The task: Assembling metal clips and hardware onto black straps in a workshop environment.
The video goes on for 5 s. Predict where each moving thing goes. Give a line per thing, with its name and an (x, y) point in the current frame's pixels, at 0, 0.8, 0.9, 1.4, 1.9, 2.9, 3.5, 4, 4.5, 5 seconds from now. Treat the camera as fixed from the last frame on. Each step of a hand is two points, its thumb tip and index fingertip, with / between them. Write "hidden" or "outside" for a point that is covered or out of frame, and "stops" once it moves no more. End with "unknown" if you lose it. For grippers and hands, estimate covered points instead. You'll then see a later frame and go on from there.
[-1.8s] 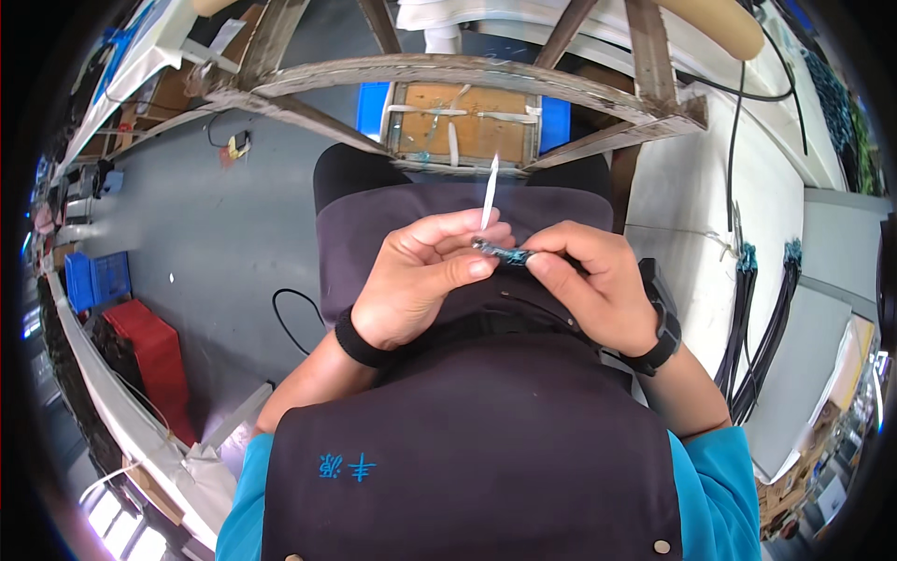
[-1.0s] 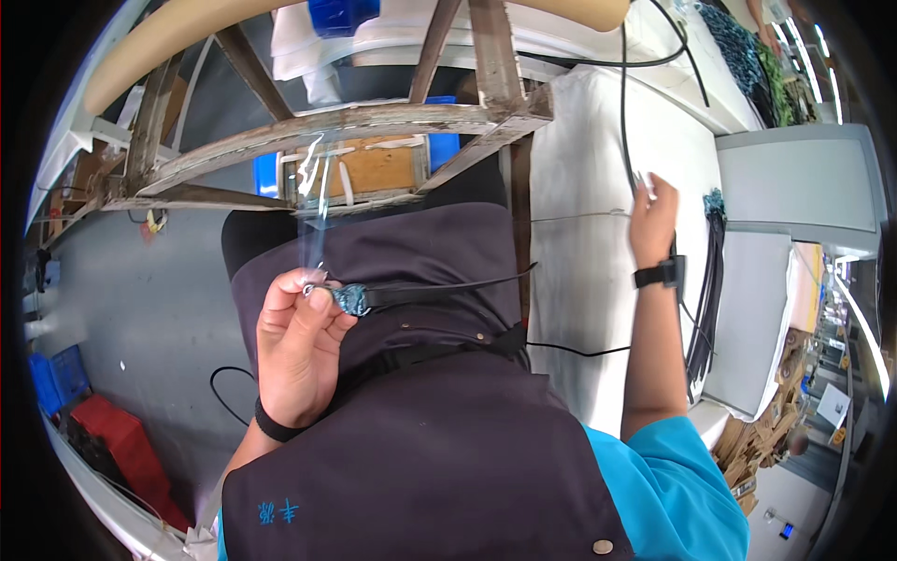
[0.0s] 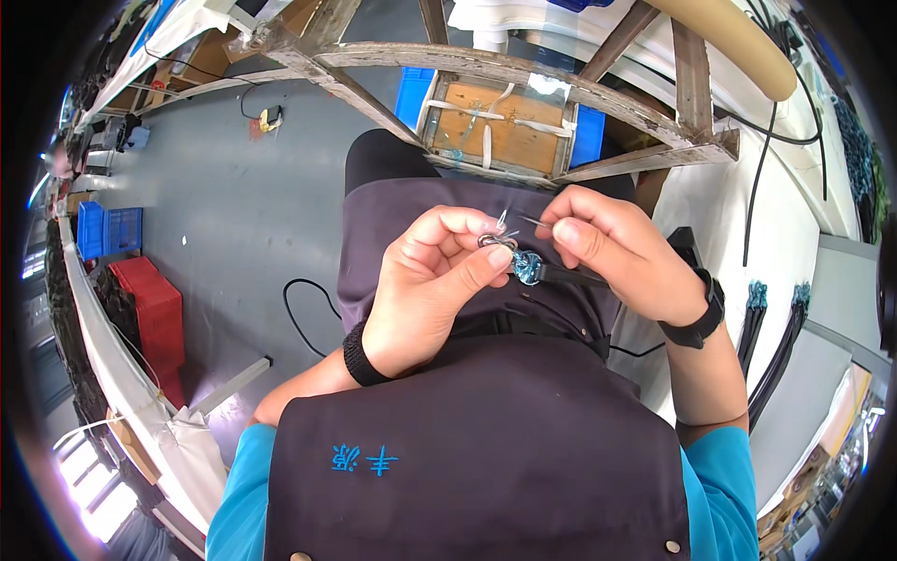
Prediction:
black strap with metal clip: (544, 271) (537, 282) (537, 283) (540, 281) (559, 279) (581, 340) (784, 492) (764, 348) (752, 311) hidden
metal thread snips: (537, 223) (504, 228) (515, 223) (749, 248) (751, 261) stops
strip of clear blue protective film: (510, 203) (522, 153) (517, 153) hidden hidden hidden hidden hidden hidden hidden
left hand: (493, 250)/(486, 225) (494, 271)/(489, 238) (492, 271)/(487, 239) (480, 258)/(485, 223) (533, 256)/(542, 229) (562, 296)/(561, 296) (511, 232)/(528, 220) (500, 241)/(511, 228) (516, 248)/(528, 240) (504, 236)/(511, 228)
right hand: (557, 225)/(555, 239) (521, 225)/(520, 248) (530, 227)/(531, 251) (747, 251)/(753, 252) (561, 300)/(564, 256) (606, 317)/(572, 334) (837, 443)/(840, 435) (765, 328)/(768, 328) (742, 305)/(764, 303) (786, 142)/(784, 136)

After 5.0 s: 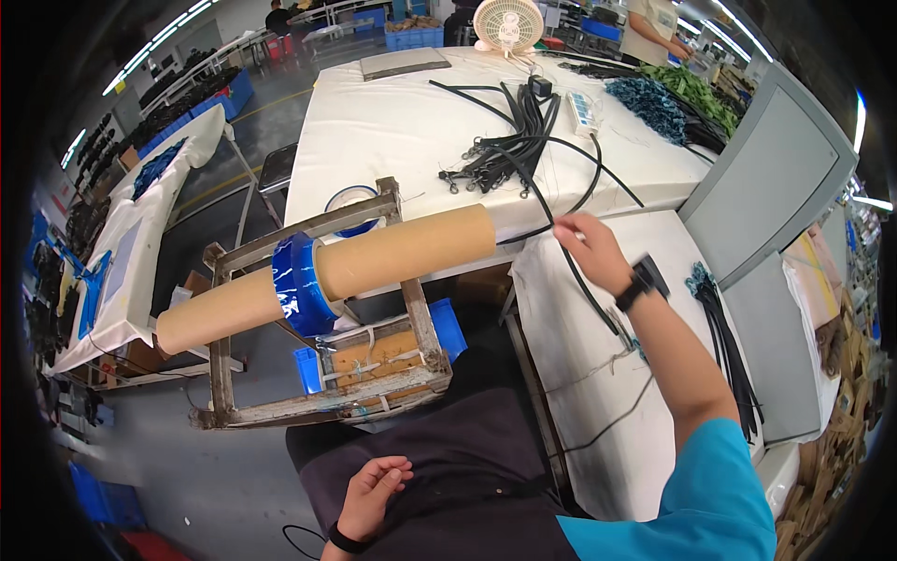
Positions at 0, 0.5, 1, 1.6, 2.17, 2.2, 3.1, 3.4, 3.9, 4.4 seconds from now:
black strap with metal clip: (544, 208) (515, 188) (552, 223) (410, 493) (414, 504) (413, 506) (410, 496) (419, 482) (395, 461) (381, 469)
left hand: (397, 472)/(402, 462) (378, 473)/(384, 463) (385, 477)/(401, 459) (413, 498)/(439, 485) (410, 520)/(406, 486) (393, 513)/(390, 479) (380, 486)/(386, 492) (365, 482)/(386, 475) (373, 452)/(371, 443) (372, 499)/(362, 481)
right hand: (559, 233)/(560, 223) (487, 143)/(489, 154) (580, 268)/(547, 249) (454, 483)/(430, 463) (415, 488)/(411, 501) (413, 493)/(412, 506) (417, 504)/(410, 484) (418, 491)/(414, 471) (397, 471)/(394, 450) (392, 475)/(380, 458)

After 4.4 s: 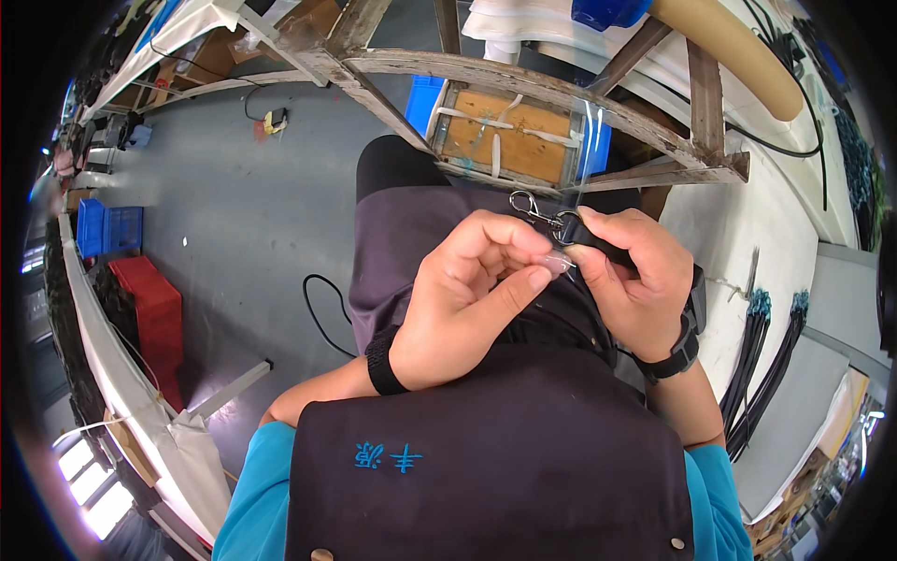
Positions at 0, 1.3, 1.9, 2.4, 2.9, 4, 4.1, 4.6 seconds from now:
black strap with metal clip: (582, 233) (587, 236) (582, 244) (577, 247) (575, 250) (568, 276) (570, 275) (579, 269)
strip of clear blue protective film: (582, 175) (553, 203) (561, 201) (558, 204) (554, 216) (562, 199) (575, 192) (566, 208)
left hand: (534, 270)/(539, 235) (532, 273)/(526, 252) (533, 279)/(532, 263) (533, 295)/(548, 257) (538, 289)/(536, 279) (561, 241)/(562, 233) (568, 236)/(568, 236) (551, 259)/(551, 248)
right hand: (573, 249)/(583, 216) (577, 252)/(590, 222) (570, 258)/(580, 226) (569, 261)/(578, 228) (565, 263)/(577, 234) (561, 293)/(574, 263) (563, 294)/(576, 267) (590, 254)/(583, 275)

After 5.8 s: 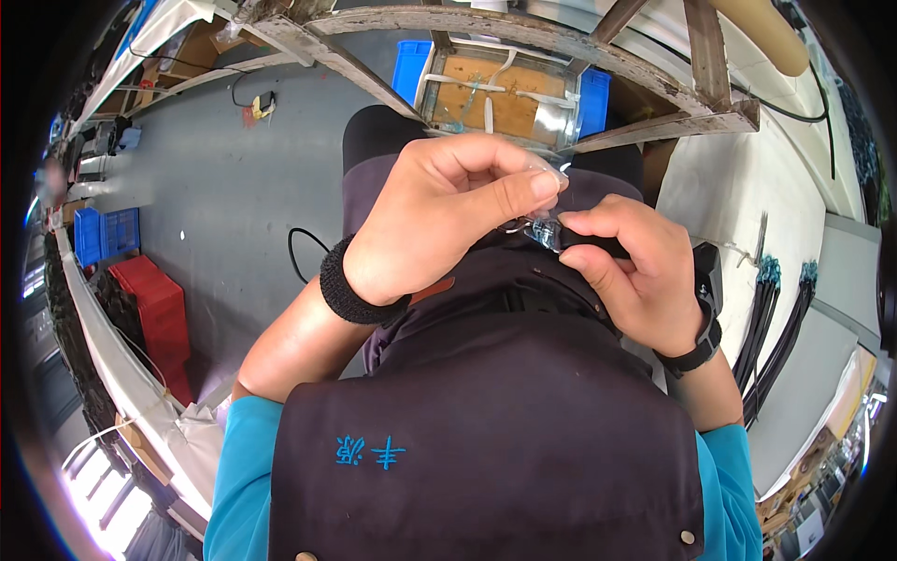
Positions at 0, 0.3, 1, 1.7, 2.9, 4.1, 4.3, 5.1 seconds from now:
black strap with metal clip: (565, 236) (575, 214) (586, 234) (578, 235) (537, 228) (570, 249) (566, 247) (584, 249)
metal thread snips: (762, 236) (762, 236) (762, 236) (762, 236) (762, 236) (553, 198) (713, 180) (759, 234)
strip of clear blue protective film: (556, 157) (555, 155) (573, 152) (545, 160) (491, 126) hidden hidden hidden
left hand: (542, 179)/(547, 185) (544, 213)/(555, 194) (542, 172)/(556, 180) (527, 214)/(532, 190) (471, 205)/(478, 192) (511, 239)/(518, 217) (503, 236)/(508, 209) (546, 248)/(546, 212)
right hand: (566, 254)/(575, 226) (582, 207)/(595, 227) (576, 251)/(587, 217) (558, 254)/(565, 206) (694, 187)/(696, 181) (583, 199)/(571, 229) (726, 191)/(701, 191) (571, 268)/(580, 232)

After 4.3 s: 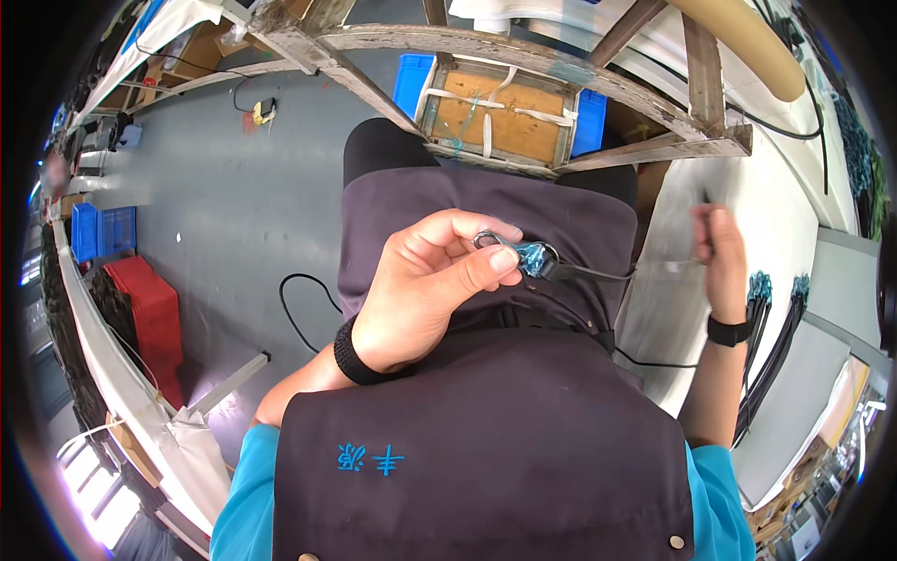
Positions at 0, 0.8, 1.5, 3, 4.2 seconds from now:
black strap with metal clip: (561, 268) (578, 270) (746, 365) (756, 315) hidden
metal thread snips: (705, 201) (749, 251) stops
left hand: (501, 256)/(506, 231) (542, 269)/(543, 235) (461, 214)/(490, 191) (521, 219)/(531, 206) (515, 204)/(519, 192)
right hand: (718, 211)/(693, 211) (566, 287)/(574, 254) (780, 331)/(754, 304) (749, 297)/(772, 295) (810, 121)/(807, 108)

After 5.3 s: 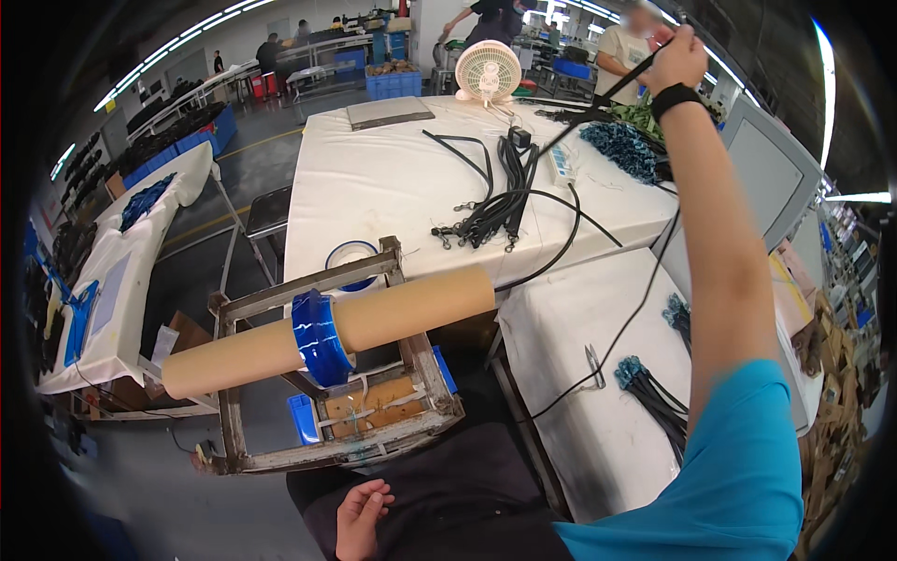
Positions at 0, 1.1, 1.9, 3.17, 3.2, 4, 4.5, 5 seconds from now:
black strap with metal clip: (610, 93) (412, 559) (409, 555) (435, 530) (435, 527) (385, 510) stops
left hand: (377, 495)/(381, 484) (389, 546)/(386, 551) (392, 539)/outside (393, 532)/(381, 500) (382, 523)/(367, 487) (395, 519)/(394, 507) (396, 528)/(388, 518) (396, 527)/(382, 525)
right hand: (684, 28)/(671, 27) (443, 554)/(458, 558) (427, 559)/(413, 536) (447, 535)/(434, 519) (448, 532)/(436, 515) (406, 507)/(393, 490) (407, 507)/(394, 493) (409, 512)/(396, 499)

